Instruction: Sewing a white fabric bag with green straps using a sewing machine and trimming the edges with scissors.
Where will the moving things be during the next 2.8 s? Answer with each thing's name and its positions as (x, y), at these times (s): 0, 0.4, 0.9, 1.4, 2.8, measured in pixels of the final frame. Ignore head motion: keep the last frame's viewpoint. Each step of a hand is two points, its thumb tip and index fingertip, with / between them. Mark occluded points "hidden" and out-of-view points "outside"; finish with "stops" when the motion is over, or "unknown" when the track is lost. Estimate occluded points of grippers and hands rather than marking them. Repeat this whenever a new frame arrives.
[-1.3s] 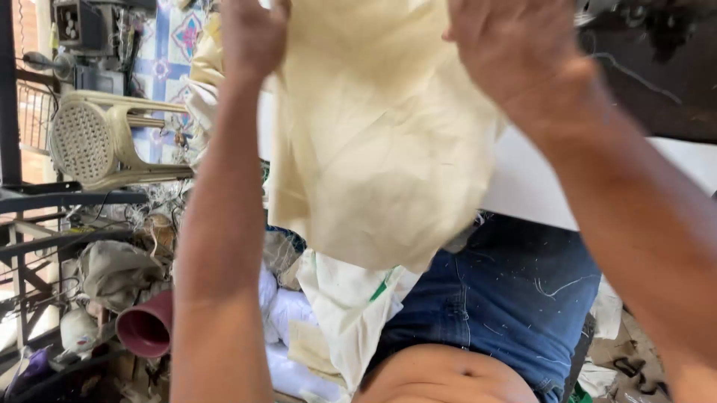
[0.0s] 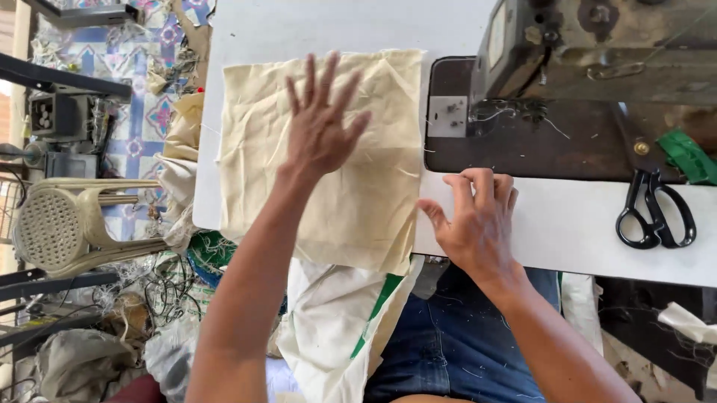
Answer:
cream fabric panel: (322, 160) (333, 143) (337, 151) (328, 159) (311, 173)
left hand: (368, 112)/(359, 75) (402, 119)/(391, 73) (403, 115)/(394, 73) (423, 97)/(415, 52) (326, 142)/(283, 99)
right hand: (411, 211)/(441, 181) (359, 217)/(366, 194) (416, 181)/(417, 169) (427, 199)/(416, 173) (337, 197)/(355, 121)

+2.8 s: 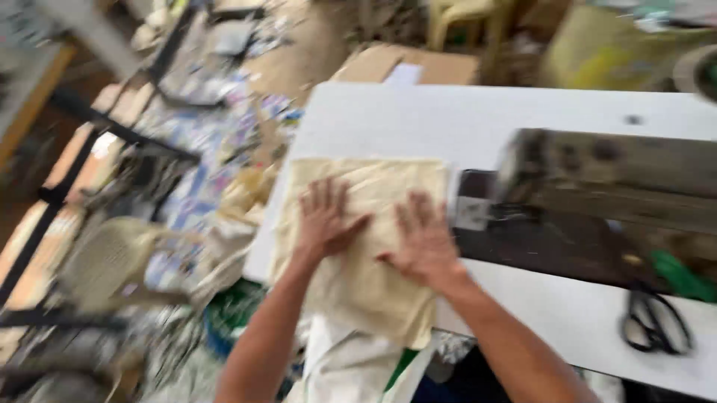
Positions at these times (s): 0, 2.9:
cream fabric panel: (361, 246) (520, 311)
left hand: (372, 226)/(344, 191) (505, 364)/(513, 342)
right hand: (375, 270)/(398, 214) outside

